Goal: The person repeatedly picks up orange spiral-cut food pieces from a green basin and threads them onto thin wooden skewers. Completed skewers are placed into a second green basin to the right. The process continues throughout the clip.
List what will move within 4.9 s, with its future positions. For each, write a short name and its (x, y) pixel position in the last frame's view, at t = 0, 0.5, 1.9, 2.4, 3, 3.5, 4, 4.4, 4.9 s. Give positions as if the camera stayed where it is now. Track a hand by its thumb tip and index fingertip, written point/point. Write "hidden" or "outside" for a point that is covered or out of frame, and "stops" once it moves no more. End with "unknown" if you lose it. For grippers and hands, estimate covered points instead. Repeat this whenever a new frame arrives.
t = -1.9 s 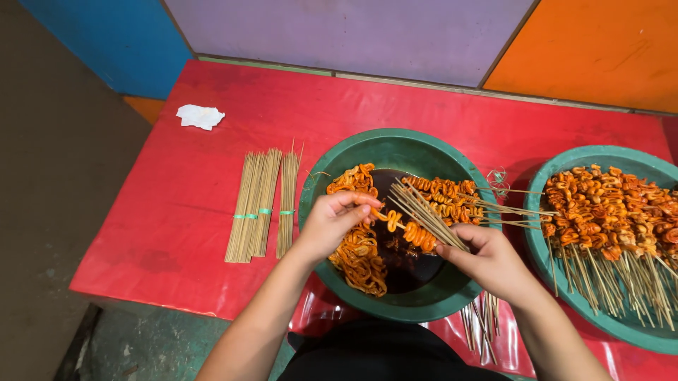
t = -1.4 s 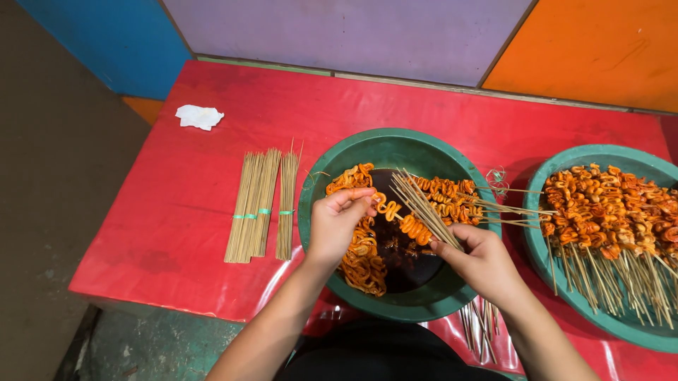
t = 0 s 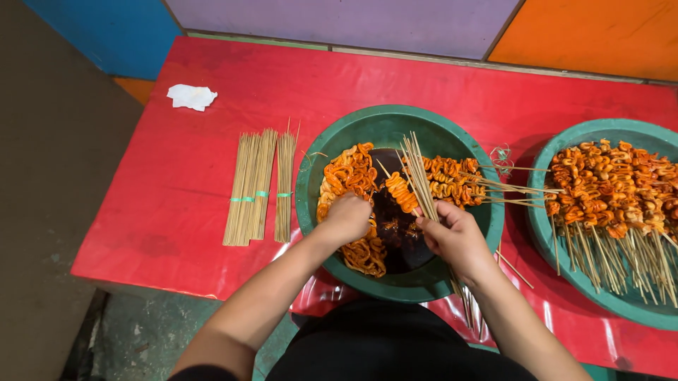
bunch of bare wooden skewers: (426, 193) (437, 197) (431, 200) (428, 195) (435, 198) (430, 194) (432, 191) (440, 190) (436, 194)
orange food strip: hidden (379, 210) (364, 186) (373, 168) (376, 181) (379, 183) (378, 177) (383, 179) (386, 184)
left hand: (361, 223)/(360, 219) (386, 206)/(383, 205) (364, 169)/(372, 163) (372, 176)/(378, 157) (368, 181)/(372, 172) (373, 178)/(371, 173) (376, 185)/(379, 172) (370, 184)/(370, 174) (376, 180)/(375, 175)
right hand: (419, 220)/(415, 215) (431, 224)/(427, 219) (430, 231)/(428, 233) (425, 224)/(422, 226) (441, 227)/(438, 228) (436, 224)/(433, 226) (432, 220)/(428, 221) (444, 219)/(441, 223) (442, 223)/(439, 223)

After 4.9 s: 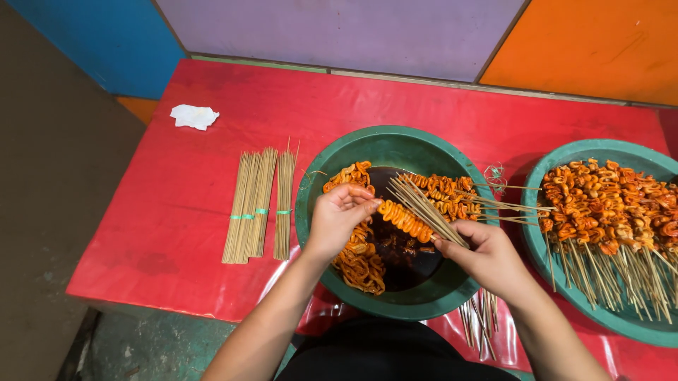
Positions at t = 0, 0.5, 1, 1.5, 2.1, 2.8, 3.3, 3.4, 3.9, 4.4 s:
bunch of bare wooden skewers: (432, 216) (435, 214) (437, 215) (431, 214) (425, 214) (424, 213) (424, 214) (424, 214) (420, 217) (436, 197)
skewer with coiled orange food: (407, 221) (408, 217) (408, 218) (405, 220) (388, 203) (387, 206) (388, 210) (388, 210) (386, 212) (405, 195)
left hand: (374, 202)/(373, 197) (371, 203)/(375, 190) (362, 203)/(368, 194) (372, 201)/(379, 193) (385, 205)/(376, 190) (379, 197)/(368, 185) (371, 192)/(358, 180) (372, 195)/(355, 180) (365, 190)/(356, 172) (363, 189)/(348, 171)
right hand: (439, 245)/(436, 244) (436, 244)/(432, 241) (442, 243)/(438, 242) (438, 243)/(437, 247) (418, 238)/(416, 236) (416, 239)/(418, 243) (416, 239)/(418, 245) (417, 240)/(419, 245) (415, 242)/(417, 247) (434, 222)/(437, 225)

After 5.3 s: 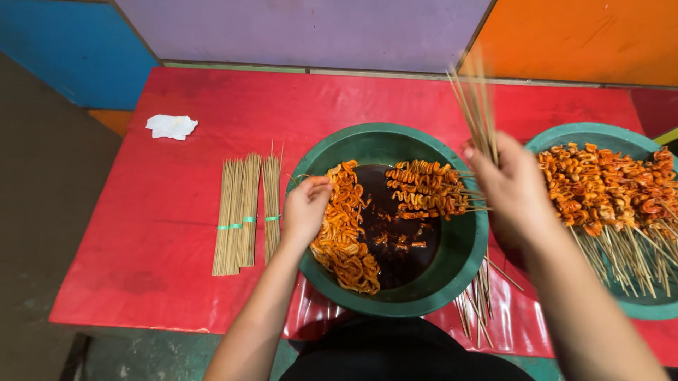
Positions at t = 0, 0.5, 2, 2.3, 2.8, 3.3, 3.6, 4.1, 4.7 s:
bunch of bare wooden skewers: (482, 127) (414, 238) (403, 189) (399, 192) (403, 196) (411, 196) (408, 197) (413, 203) (410, 209)
orange food strip: hidden hidden (381, 206) (382, 215) (376, 212) (377, 206) (368, 218) (353, 193) (359, 198)
left hand: (330, 187)/(328, 181) (319, 196)/(321, 196) (389, 227)/(378, 201) (383, 227)/(380, 229) (352, 212)/(354, 206) (354, 211)/(354, 196) (357, 213)/(369, 207) (353, 197)/(350, 188) (356, 197)/(364, 192)
right hand: (466, 153)/(466, 154) (406, 249)/(394, 248) (387, 212)/(390, 213) (386, 216)/(387, 220) (407, 231)/(412, 231) (414, 227)/(417, 222) (410, 226)/(402, 228) (417, 240)/(407, 231) (413, 242)/(408, 240)

